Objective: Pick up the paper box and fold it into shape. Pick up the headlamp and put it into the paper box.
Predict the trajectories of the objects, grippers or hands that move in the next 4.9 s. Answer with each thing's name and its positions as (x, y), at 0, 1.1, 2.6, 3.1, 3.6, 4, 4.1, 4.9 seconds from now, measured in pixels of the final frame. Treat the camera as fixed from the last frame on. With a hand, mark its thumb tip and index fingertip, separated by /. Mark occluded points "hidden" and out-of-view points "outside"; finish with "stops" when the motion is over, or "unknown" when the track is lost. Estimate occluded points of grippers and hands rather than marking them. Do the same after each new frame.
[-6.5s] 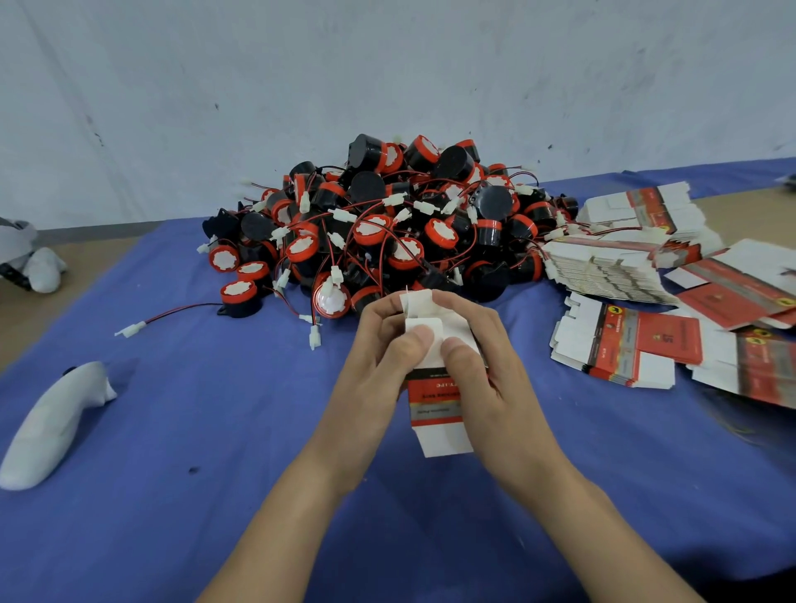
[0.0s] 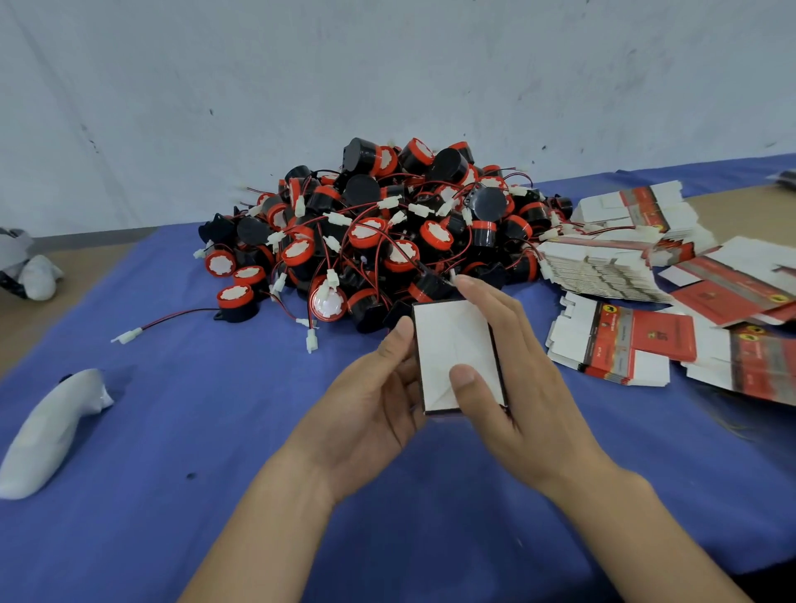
red and white paper box: (456, 357) (416, 360) (448, 372) stops
red and black headlamp with wire: (236, 302) (236, 302) (239, 297) (519, 248) (502, 313) (477, 350) (468, 349) (446, 353)
left hand: (402, 323)/(447, 335) (447, 391)/(465, 365) (251, 296)/(231, 310) (510, 298)/(482, 206) (471, 341)/(458, 280) (428, 349)/(437, 317) (424, 341)/(436, 313) (423, 327)/(437, 327)
right hand: (455, 356)/(459, 282) (446, 375)/(440, 320) (521, 303)/(513, 264) (555, 261)/(496, 270) (506, 305)/(473, 284) (480, 359)/(460, 322) (466, 360)/(451, 326) (446, 352)/(426, 312)

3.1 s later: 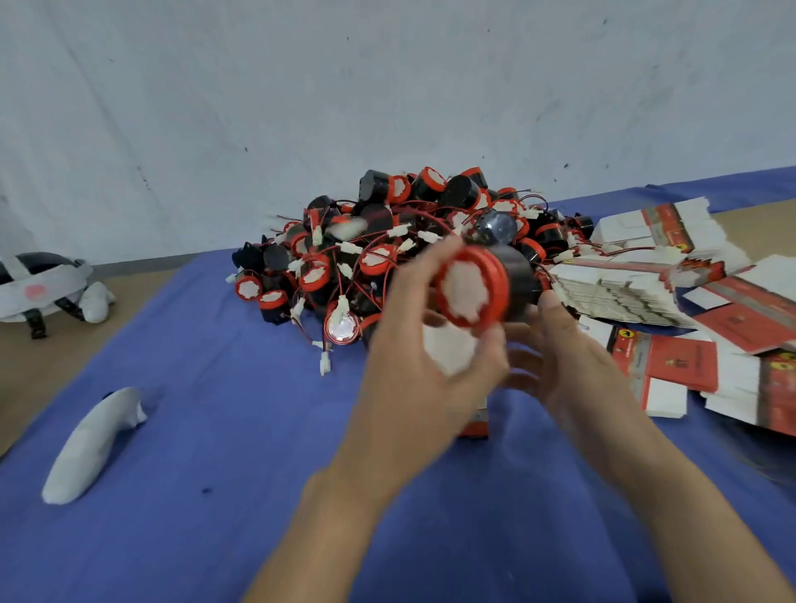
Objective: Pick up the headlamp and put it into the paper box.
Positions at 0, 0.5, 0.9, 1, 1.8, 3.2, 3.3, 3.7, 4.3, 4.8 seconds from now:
red and white paper box: (463, 392) (463, 392) (463, 392) (463, 392) (463, 392) (463, 392) (463, 392) (463, 392) (431, 407) (409, 417)
red and black headlamp with wire: (485, 287) (470, 349) (448, 384) (439, 383) (417, 386) (411, 365) (410, 366) (383, 342) (402, 374) (408, 409)
left hand: (492, 330)/(462, 244) (455, 372)/(443, 313) (415, 379)/(427, 347) (409, 371)/(424, 344) (409, 358)/(423, 358) (420, 359)/(425, 337) (415, 361)/(422, 338) (372, 348)/(377, 331) (384, 390)/(405, 363) (391, 413)/(414, 385)
right hand: (542, 292)/(488, 300) (485, 338)/(462, 314) (464, 389)/(449, 351) (451, 390)/(440, 356) (431, 381)/(413, 343) (466, 342)/(444, 334) (466, 344)/(447, 336) (535, 308)/(510, 293) (441, 424)/(440, 356) (427, 437)/(422, 371)

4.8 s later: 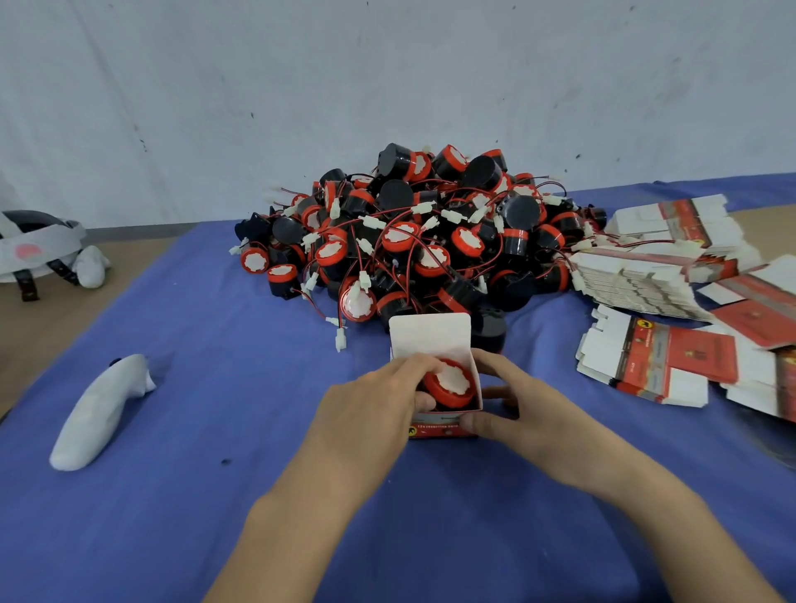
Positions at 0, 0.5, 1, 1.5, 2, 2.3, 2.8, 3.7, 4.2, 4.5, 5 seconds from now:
red and black headlamp with wire: (448, 385) (435, 390) (441, 391) (436, 390) (433, 389) (433, 388) (433, 389) (435, 388) (435, 392) stops
left hand: (419, 390)/(446, 363) (430, 386)/(440, 370) (431, 348)/(440, 334) (407, 361)/(402, 365) (390, 367)/(397, 362) (392, 366)/(399, 360) (390, 362)/(394, 368) (397, 365)/(390, 391) (387, 360)/(402, 350) (406, 374)/(418, 362) (403, 372)/(424, 359)
right hand: (455, 416)/(452, 350) (433, 381)/(442, 360) (436, 381)/(444, 358) (437, 383)/(444, 361) (434, 386)/(439, 356) (435, 387)/(439, 362) (435, 387)/(441, 362) (438, 386)/(437, 359) (439, 389)/(439, 348) (433, 392)/(426, 355) (470, 368)/(436, 350)

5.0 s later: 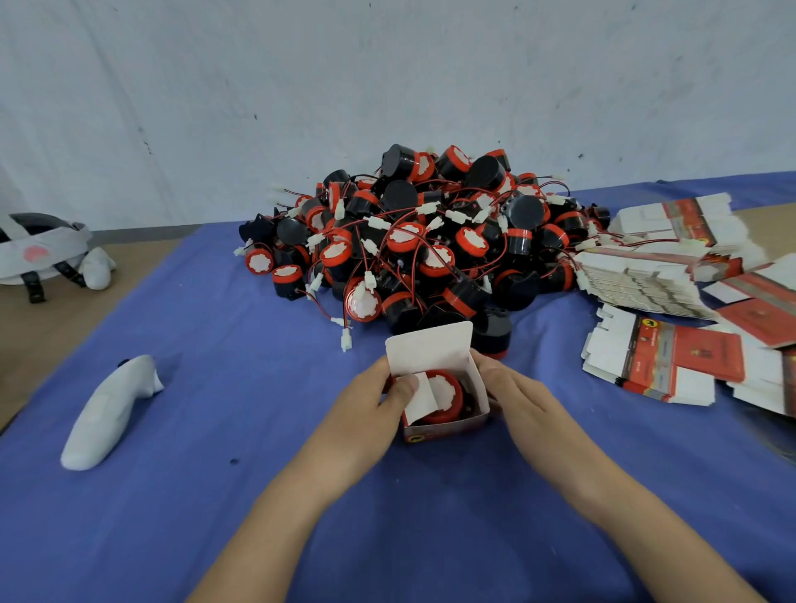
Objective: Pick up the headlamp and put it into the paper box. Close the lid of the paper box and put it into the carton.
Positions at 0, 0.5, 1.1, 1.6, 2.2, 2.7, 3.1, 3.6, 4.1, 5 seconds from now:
red and white paper box: (439, 395) (438, 403) (439, 405) (439, 407) stops
left hand: (410, 371)/(431, 359) (400, 367)/(426, 368) (399, 369)/(429, 357) (397, 378)/(435, 366) (398, 376)/(422, 376) (386, 392)/(421, 373) (407, 401)/(424, 375) (421, 410)/(439, 397) (432, 437)/(439, 396) (429, 425)/(438, 385)
right hand: (477, 368)/(443, 349) (468, 374)/(449, 352) (464, 378)/(454, 369) (471, 379)/(467, 394) (470, 375)/(455, 377) (494, 382)/(453, 383) (468, 391)/(452, 386) (467, 400)/(438, 397) (450, 433)/(437, 412) (454, 428)/(438, 399)

